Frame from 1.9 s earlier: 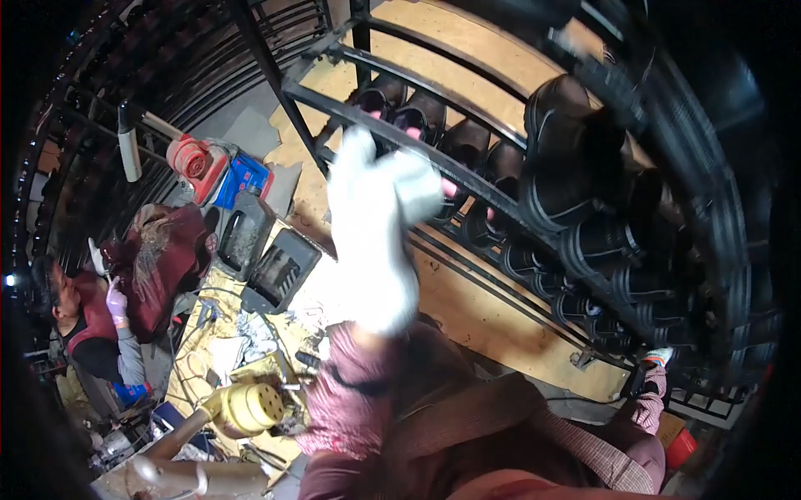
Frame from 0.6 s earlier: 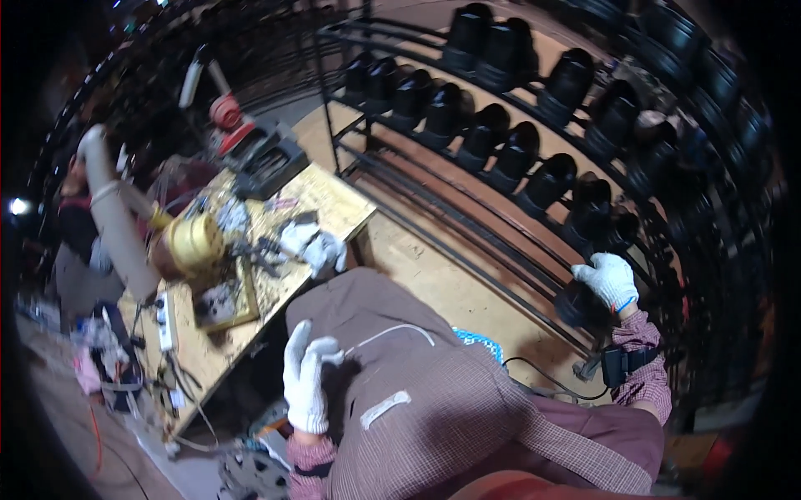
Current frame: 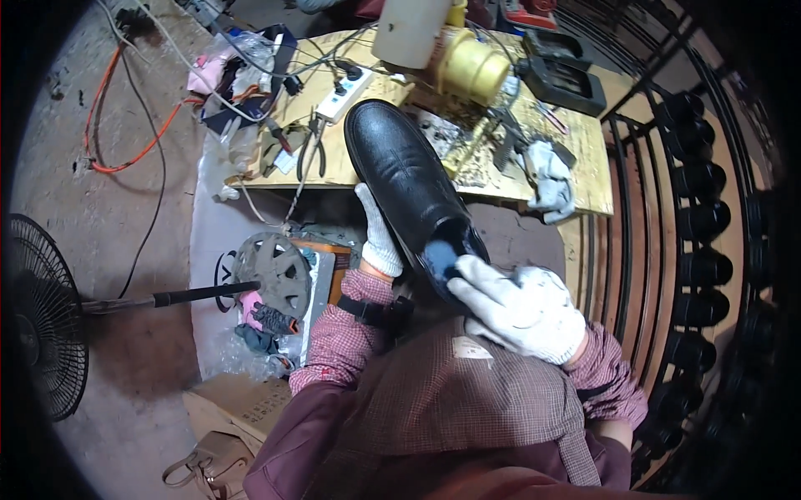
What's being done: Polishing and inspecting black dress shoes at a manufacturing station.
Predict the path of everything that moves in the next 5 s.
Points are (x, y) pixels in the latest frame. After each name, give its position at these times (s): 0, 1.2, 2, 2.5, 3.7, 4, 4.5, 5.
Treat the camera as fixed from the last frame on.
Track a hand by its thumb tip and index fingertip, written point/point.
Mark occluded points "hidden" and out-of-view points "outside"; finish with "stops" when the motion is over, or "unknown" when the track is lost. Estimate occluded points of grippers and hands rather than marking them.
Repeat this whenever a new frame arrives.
black leather shoe: (413, 194) hidden hidden (375, 155) (367, 159) (406, 193) (410, 195) (629, 404)
right hand: (482, 323)/(475, 279) (532, 280)/(538, 249) (524, 283)/(527, 253) (525, 284)/(528, 256) (472, 280)/(469, 274) (524, 294)/(527, 264) (501, 307)/(507, 247) (602, 436)/(626, 431)

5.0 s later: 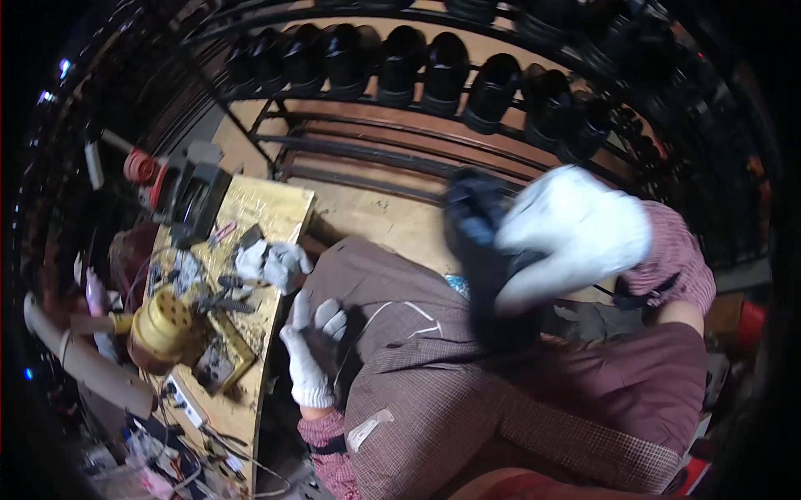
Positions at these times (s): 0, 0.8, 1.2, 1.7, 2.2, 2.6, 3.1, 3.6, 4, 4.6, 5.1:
black leather shoe: (589, 127) (581, 146) (328, 319) (224, 404) (197, 405) (178, 419) (194, 415) (203, 424) (169, 428) (241, 438) (212, 405)
left hand: (277, 327)/(302, 296) (249, 361)/(269, 325) (279, 378)/(274, 338) (224, 444)/(215, 403) (187, 437)/(189, 408) (171, 433)/(179, 436) (179, 432)/(199, 433) (185, 450)/(202, 440) (149, 438)/(177, 454) (243, 452)/(235, 405) (216, 436)/(202, 398)
right hand: (514, 308)/(531, 256) (570, 143)/(586, 132) (431, 332)/(412, 299) (322, 371)/(275, 350) (337, 312)/(307, 287) (318, 318)/(284, 300) (238, 392)/(209, 413) (352, 329)/(343, 333) (345, 318)/(317, 318) (297, 360)/(255, 357) (362, 294)/(330, 283)

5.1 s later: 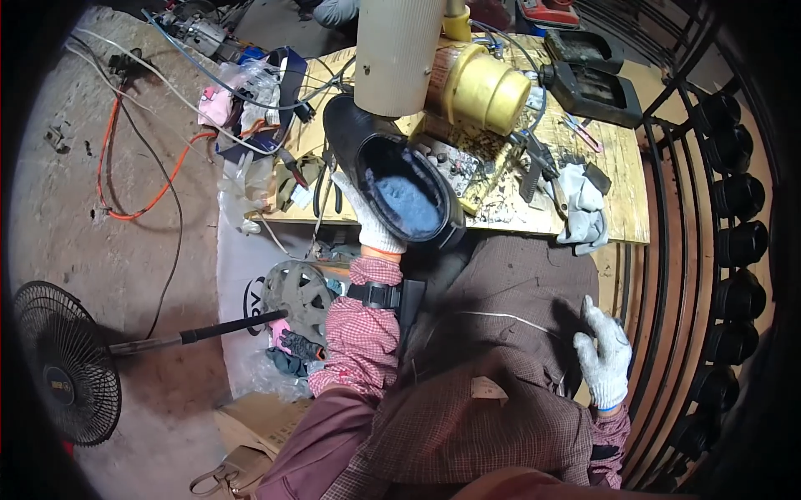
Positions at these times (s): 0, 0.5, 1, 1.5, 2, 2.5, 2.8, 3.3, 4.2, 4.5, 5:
black leather shoe: (390, 172) (375, 197) (411, 265) (455, 293) (454, 303) (460, 302) (447, 300) (444, 250) (649, 492) (665, 487) hidden
black leather shoe: (692, 431) (692, 431) (692, 431) (692, 431) (692, 431) (692, 431) (692, 431) (692, 431) (692, 431) (692, 431) (675, 435)
small polishing brush: (553, 179) (553, 179) (550, 166) (511, 285) (490, 335) (503, 301) (495, 301) (565, 175) (569, 183) stops
left hand: (336, 176)/(379, 146) (296, 211)/(337, 166) (412, 247)/(444, 242) (459, 277)/(492, 276) (465, 288)/(500, 287) (462, 288)/(499, 286) (450, 289)/(488, 285) (369, 236)/(442, 220) (533, 253)/(544, 246) (468, 223)/(492, 216) (458, 254)/(498, 241)
right hand: (579, 333)/(588, 300) (609, 199)/(616, 170) (561, 177)/(561, 151) (558, 293)/(551, 245) (531, 334)/(520, 298) (521, 330)/(516, 292) (520, 327)/(518, 294) (584, 198)/(582, 171) (638, 497)/(649, 491) (658, 484)/(664, 490) (679, 422)/(684, 428)

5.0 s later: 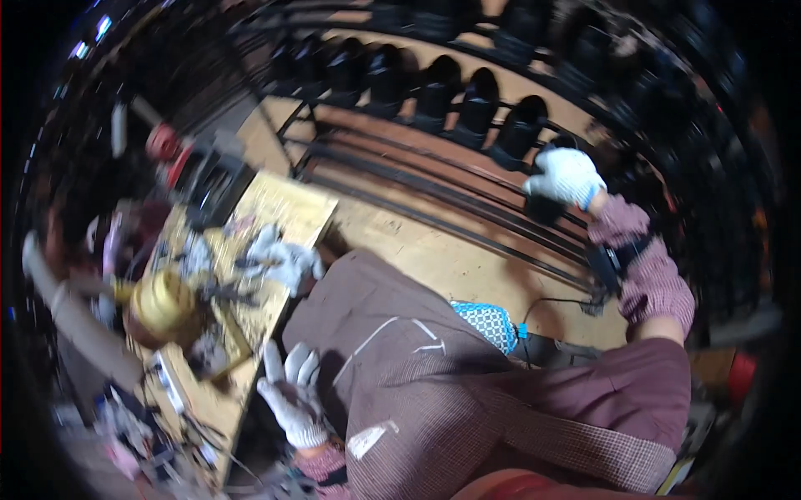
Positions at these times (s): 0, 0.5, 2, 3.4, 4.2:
black leather shoe: (551, 185) (273, 381) (211, 393) (199, 397) (184, 396)
left hand: (256, 383)/(272, 345) (254, 420)/(270, 362) (196, 404)/(189, 370) (183, 411)/(191, 435) (158, 413)/(183, 426)
right hand: (530, 185)/(544, 174) (366, 408)/(331, 391) (345, 324)/(316, 305) (288, 386)/(277, 384) (307, 328)/(266, 324)

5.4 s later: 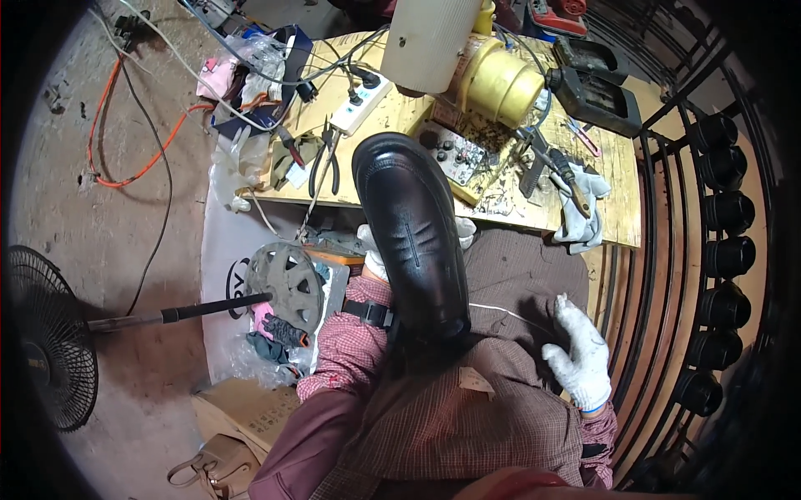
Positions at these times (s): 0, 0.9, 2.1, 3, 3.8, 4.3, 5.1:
black leather shoe: (413, 237) (657, 458) hidden hidden hidden hidden hidden
black leather shoe: (697, 392) (697, 392) (459, 233) (376, 129) (380, 134) (375, 168) (392, 180)
left hand: (416, 213)/(451, 217) (534, 235)/(551, 237) (377, 221)/(446, 198) (326, 122)/(347, 109) (354, 142)/(339, 147) (304, 173)/(342, 138) (387, 161)/(419, 152)
right hand: (543, 348)/(558, 304) (648, 464)/(657, 469) (513, 362)/(525, 307) (565, 306)/(589, 263) (454, 234)/(409, 200) (553, 336)/(550, 318) (550, 330)/(553, 296)

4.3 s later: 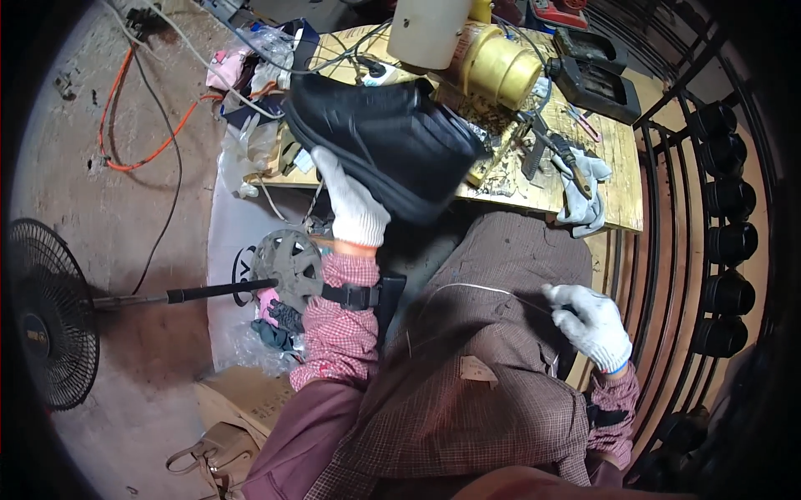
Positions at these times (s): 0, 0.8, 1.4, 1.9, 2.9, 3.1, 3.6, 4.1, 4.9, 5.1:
black leather shoe: (382, 144) (407, 146) (551, 233) (687, 398) hidden hidden hidden hidden hidden hidden
black leather shoe: (720, 336) (720, 336) (720, 336) (720, 336) (539, 270) (449, 206) (406, 124) (399, 135) (370, 73) (374, 94)
left hand: (313, 152)/(349, 122) (392, 144)/(424, 136) (415, 190)/(497, 195) (538, 203)/(547, 209) (482, 241)/(525, 249) (381, 193)/(456, 181) (345, 117)/(393, 99) (390, 120)/(442, 105) (350, 56)/(312, 83) (342, 69)/(317, 100)
right hand: (557, 316)/(554, 297) (555, 311)/(557, 276) (531, 357)/(520, 334) (666, 414)/(682, 413) (564, 378)/(594, 338) (514, 357)/(522, 301) (552, 325)/(576, 282) (545, 317)/(561, 269) (557, 276)/(559, 224) (532, 234)/(526, 177)

